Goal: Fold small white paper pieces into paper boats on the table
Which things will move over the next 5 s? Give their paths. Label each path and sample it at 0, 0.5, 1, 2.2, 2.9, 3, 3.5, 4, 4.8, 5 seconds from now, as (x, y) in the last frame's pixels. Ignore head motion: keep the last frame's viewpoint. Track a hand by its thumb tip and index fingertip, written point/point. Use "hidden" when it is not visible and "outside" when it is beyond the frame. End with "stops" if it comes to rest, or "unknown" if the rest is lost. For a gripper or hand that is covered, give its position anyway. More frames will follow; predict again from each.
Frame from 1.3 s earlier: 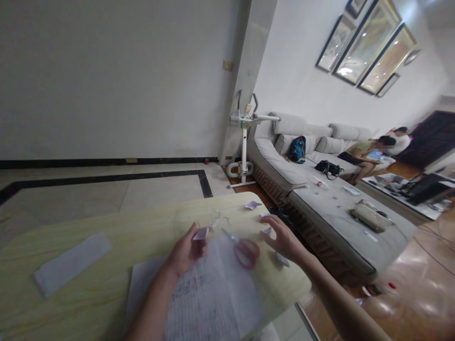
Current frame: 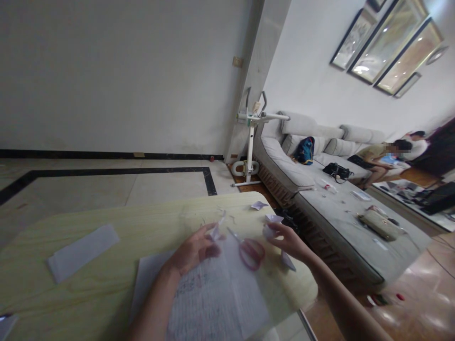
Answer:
small white paper boat: (214, 232) (214, 227) (206, 225) (211, 241) (274, 240) (283, 247) (305, 256) (224, 238) (212, 229) (212, 230)
small white paper boat: (269, 231) (241, 226) hidden hidden (224, 251) stops
left hand: (214, 241)/(218, 227) (210, 231)/(216, 225) (201, 225)/(209, 222) unknown
right hand: (268, 237)/(264, 228) (240, 230)/(233, 225) (225, 257)/(221, 243) (204, 246)/(202, 236) (277, 235)/(269, 239) (288, 243)/(281, 245) (309, 254)/(306, 252) (220, 242)/(223, 234) (284, 267)/(288, 259) (284, 261)/(287, 260)

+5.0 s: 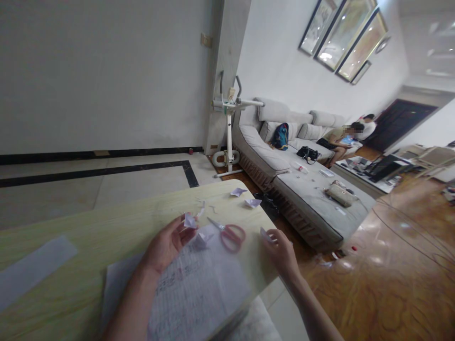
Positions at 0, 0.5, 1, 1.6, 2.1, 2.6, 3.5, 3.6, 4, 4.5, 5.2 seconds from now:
small white paper boat: (267, 237) (254, 226) (226, 221) (191, 215) (190, 215) (191, 219) (189, 216) (189, 215) (189, 216) (189, 217) (194, 220)
left hand: (184, 221)/(190, 215) (185, 223)/(190, 216) (187, 223)/(191, 216) (187, 220)/(191, 216) (189, 221)/(195, 215) (187, 221)/(195, 214) (185, 221)/(192, 213) (185, 220)/(192, 212) (185, 221)/(191, 212) (189, 224)/(193, 213) (193, 227)/(195, 216)
right hand: (262, 239)/(265, 237) (259, 225)/(252, 225) unknown

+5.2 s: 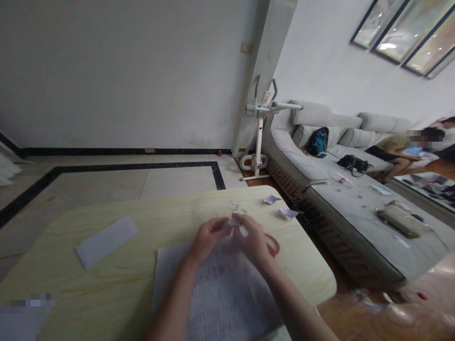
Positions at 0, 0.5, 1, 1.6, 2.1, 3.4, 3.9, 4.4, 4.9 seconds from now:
small white paper boat: (230, 223) (231, 223) (229, 221) (229, 223) (231, 223) (215, 217) (216, 221) (215, 238) (213, 260)
small white paper boat: (235, 224) (235, 224) (233, 219) (233, 219) (234, 218) (248, 223) (261, 226) (254, 263) (258, 279)
left hand: (231, 229)/(232, 219) (230, 226)/(233, 219) (228, 224)/(233, 218) (227, 221)/(232, 226) (230, 226)/(234, 226) (222, 221)/(218, 212) (219, 229)/(218, 218) (239, 264)/(241, 257) (256, 294)/(259, 285)
right hand: (237, 229)/(232, 217) (236, 230)/(230, 220) (231, 226)/(227, 221) (233, 224)/(230, 226) (233, 225)/(232, 228) (254, 217)/(253, 225) (264, 225)/(266, 229) (258, 274)/(256, 274) (262, 297)/(261, 291)

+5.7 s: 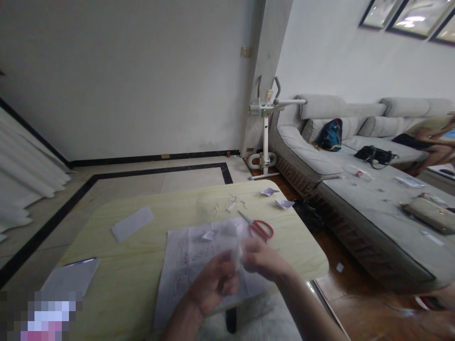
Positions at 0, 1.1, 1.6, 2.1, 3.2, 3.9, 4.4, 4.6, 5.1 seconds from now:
small white paper boat: (237, 254) (236, 254) (233, 252) (231, 252) (233, 255) (231, 254) (227, 249) (226, 248) hidden
left hand: (235, 264)/(237, 262) (229, 258)/(228, 261) (231, 257)/(230, 259) (231, 257)/(231, 261) (233, 261)/(233, 262) (231, 263)/(232, 261) (224, 255)/(226, 262) (217, 253)/(222, 253) (210, 243)/(206, 233)
right hand: (241, 262)/(248, 260) (239, 262)/(246, 262) (235, 258)/(239, 252) (233, 257)/(230, 248) (240, 260)/(232, 246) (239, 261)/(230, 246) (233, 254)/(232, 256) (231, 253)/(233, 258) (216, 232)/(212, 233)

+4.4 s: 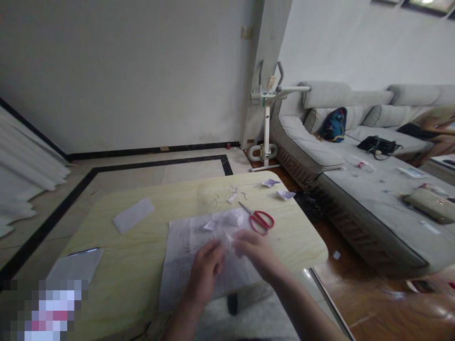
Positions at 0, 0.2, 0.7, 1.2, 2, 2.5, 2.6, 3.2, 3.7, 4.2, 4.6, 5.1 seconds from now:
small white paper boat: (210, 225) (210, 225) (207, 224) (207, 223) (212, 222) (212, 225) (212, 226) (216, 234) (219, 234) (223, 243) (224, 246) (227, 244)
left hand: (225, 245)/(227, 251) (218, 243)/(223, 243) (211, 233)/(207, 223) (207, 229)/(209, 226) (208, 221)/(211, 228) (209, 227)/(213, 226) (209, 228)/(213, 227) (214, 235)/(216, 231) (213, 235)/(222, 235) (221, 242)/(229, 236) (221, 244)/(229, 236) (224, 248)/(228, 231)
right hand: (234, 243)/(233, 246) (232, 242)/(234, 247) (217, 222)/(213, 223) (217, 226)/(212, 226) (218, 225)/(218, 226) (220, 233)/(218, 230) (220, 235)/(217, 232) (224, 248)/(219, 244) (237, 237)/(226, 232) (234, 248)/(225, 247) (235, 250)/(226, 248) (235, 252)/(232, 244)

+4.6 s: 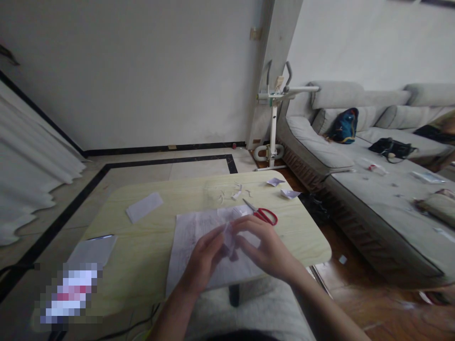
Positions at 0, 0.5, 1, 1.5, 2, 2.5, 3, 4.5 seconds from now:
small white paper boat: (229, 236) (231, 235) (233, 235) (234, 241) (236, 238) (239, 241) (242, 242) (231, 243)
left hand: (225, 234)/(234, 228) (228, 239)/(232, 224) (228, 241)/(232, 226) (225, 246)/(231, 232) (231, 248)/(236, 235) (229, 246)/(234, 235) (231, 247)/(236, 240) (232, 246)/(229, 234)
right hand: (239, 240)/(230, 237) (238, 242)/(236, 234) (237, 242)/(232, 229) (236, 245)/(230, 236) (241, 247)/(232, 233) (244, 248)/(238, 237) (244, 246)/(238, 240) (242, 247)/(242, 250)

